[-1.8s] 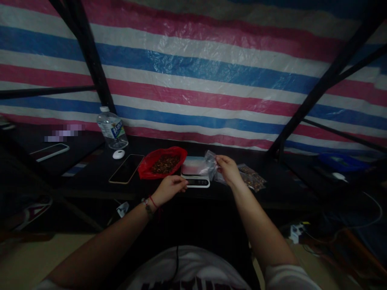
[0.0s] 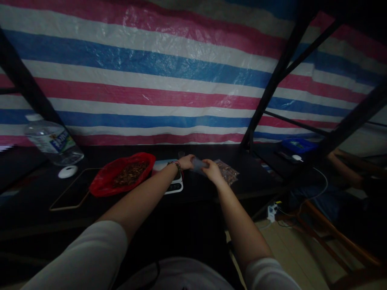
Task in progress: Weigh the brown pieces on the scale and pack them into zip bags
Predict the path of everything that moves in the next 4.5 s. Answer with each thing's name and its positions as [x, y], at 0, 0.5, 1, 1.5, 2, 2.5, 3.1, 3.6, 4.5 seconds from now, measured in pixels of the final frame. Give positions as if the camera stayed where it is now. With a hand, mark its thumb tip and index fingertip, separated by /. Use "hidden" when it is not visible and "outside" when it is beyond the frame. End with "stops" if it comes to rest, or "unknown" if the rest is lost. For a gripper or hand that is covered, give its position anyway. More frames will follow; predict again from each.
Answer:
stack of empty zip bags: [198, 165] [199, 167] [196, 174] [178, 177] stops
zip bag for brown pieces: [228, 172] [228, 172] [226, 172] [183, 169] [156, 178] [153, 194] [160, 192] [161, 196] [146, 172]
left hand: [193, 169]/[195, 158] [195, 164]/[198, 160] [193, 170]/[199, 164] [176, 167]/[178, 170] [150, 184]/[150, 187] [154, 191]/[154, 195] [153, 197]/[153, 202] [158, 202]/[158, 208] [139, 182]/[144, 172]
right hand: [203, 169]/[201, 162] [202, 166]/[201, 164] [214, 175]/[215, 167] [191, 175]/[182, 155] [160, 182]/[150, 168] [151, 194]/[145, 196] [164, 190]/[165, 194] [161, 197]/[156, 201] [170, 177]/[167, 175]

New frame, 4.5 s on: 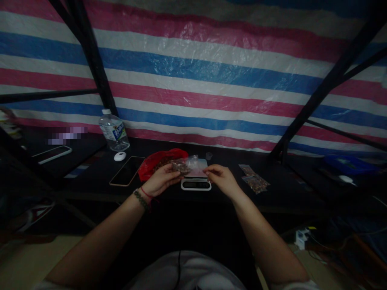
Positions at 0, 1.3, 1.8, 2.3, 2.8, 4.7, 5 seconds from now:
zip bag for brown pieces: [184, 166] [161, 159] [161, 160] [161, 156] [193, 168] hidden hidden
left hand: [181, 173]/[183, 165] [157, 161]/[160, 159] [156, 159]/[158, 158] [155, 158]/[157, 156] [186, 173]/[183, 174] [191, 185]/[189, 184] [191, 186]/[189, 185]
right hand: [207, 173]/[203, 172] [212, 171]/[208, 170] [211, 171]/[208, 171] [210, 173]/[207, 174] [197, 179]/[196, 177] unknown

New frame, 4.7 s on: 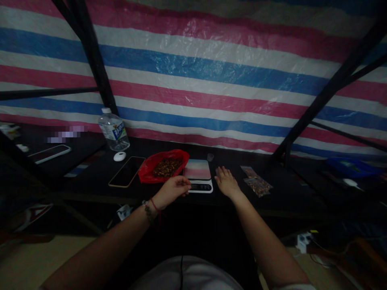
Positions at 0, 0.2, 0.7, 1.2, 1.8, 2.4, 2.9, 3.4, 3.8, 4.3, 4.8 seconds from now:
zip bag for brown pieces: [258, 187] [258, 187] [258, 185] [256, 182] [203, 200] [189, 192] [191, 197] [194, 201] [194, 200] [193, 193] [194, 194]
left hand: [192, 187]/[190, 186] [193, 189]/[191, 187] [193, 189]/[191, 187] [190, 186]/[189, 184] [196, 195]/[195, 197] [191, 190]/[188, 197] [197, 196]/[193, 202] [198, 198]/[194, 204] [194, 200]/[190, 206] [192, 197]/[191, 203] [192, 199]/[193, 187]

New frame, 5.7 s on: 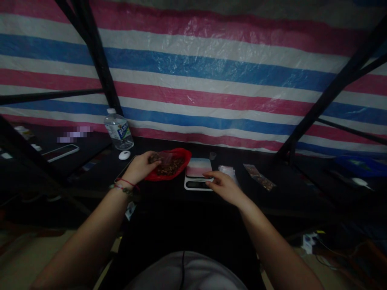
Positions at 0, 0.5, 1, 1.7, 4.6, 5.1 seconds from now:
zip bag for brown pieces: [161, 159] [161, 159] [165, 152] [168, 148] hidden hidden
zip bag for brown pieces: [265, 183] [265, 183] [265, 183] [265, 183] [261, 175] [198, 189]
left hand: [161, 161]/[158, 156] [160, 159]/[162, 158] [164, 151]/[163, 151] [165, 146]/[165, 147] [182, 163]/[176, 161] [196, 183]/[193, 189]
right hand: [208, 183]/[204, 176] [214, 177]/[210, 173] [214, 178]/[211, 175] [214, 180]/[211, 177] [259, 180]/[261, 173] [206, 195]/[193, 183]

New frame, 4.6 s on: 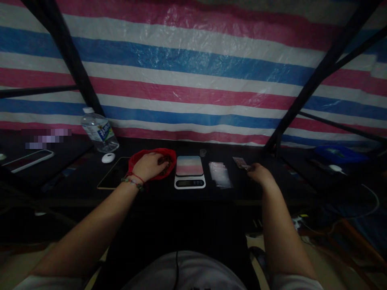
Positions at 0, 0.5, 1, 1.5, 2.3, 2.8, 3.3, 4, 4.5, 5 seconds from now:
zip bag for brown pieces: [250, 168] [185, 189] [183, 189] [189, 195] [184, 189] [184, 192] [185, 186] [150, 158] [150, 152] [147, 154]
left hand: [170, 163]/[165, 161] [184, 182]/[182, 188] [187, 186]/[185, 192] [190, 192]/[186, 199] [184, 194]/[184, 201] [188, 196]/[187, 188] [179, 188]/[182, 182] [146, 158]/[148, 155] [149, 148]/[152, 146] [145, 148]/[150, 144]
right hand: [248, 173]/[250, 167] [194, 193]/[181, 183] [184, 196]/[189, 195] [191, 193]/[194, 201] [193, 194]/[186, 197] [190, 202]/[185, 198] [191, 187]/[187, 180] [198, 180]/[193, 180] stops

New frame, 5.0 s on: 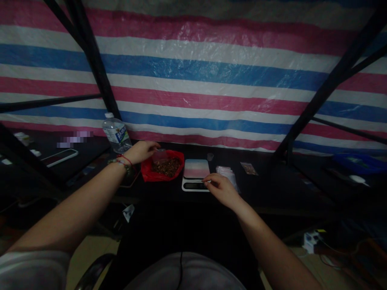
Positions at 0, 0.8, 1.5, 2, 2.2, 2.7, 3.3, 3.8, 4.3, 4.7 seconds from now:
zip bag for brown pieces: [159, 156] [201, 182] [197, 182] [212, 171] [226, 173] hidden hidden hidden hidden hidden
zip bag for brown pieces: [249, 169] [249, 169] [249, 169] [249, 169] [249, 169] [248, 168] [204, 167] [190, 184] [188, 195] [192, 197]
left hand: [156, 150]/[161, 146] [196, 199]/[203, 201] [193, 188]/[192, 180] [193, 188]/[191, 177] [190, 184]/[189, 176] [188, 182]/[187, 178] [185, 178]/[188, 180] [188, 185]/[187, 191] [195, 196]/[191, 203] [197, 196]/[191, 203]
right hand: [206, 183]/[202, 184] [208, 176]/[208, 178] [197, 195]/[195, 187] [215, 174]/[214, 173] [231, 173]/[230, 168] [244, 171]/[252, 166] [212, 174]/[208, 156] [203, 185]/[194, 173] [191, 203]/[193, 203] [194, 197]/[195, 204]

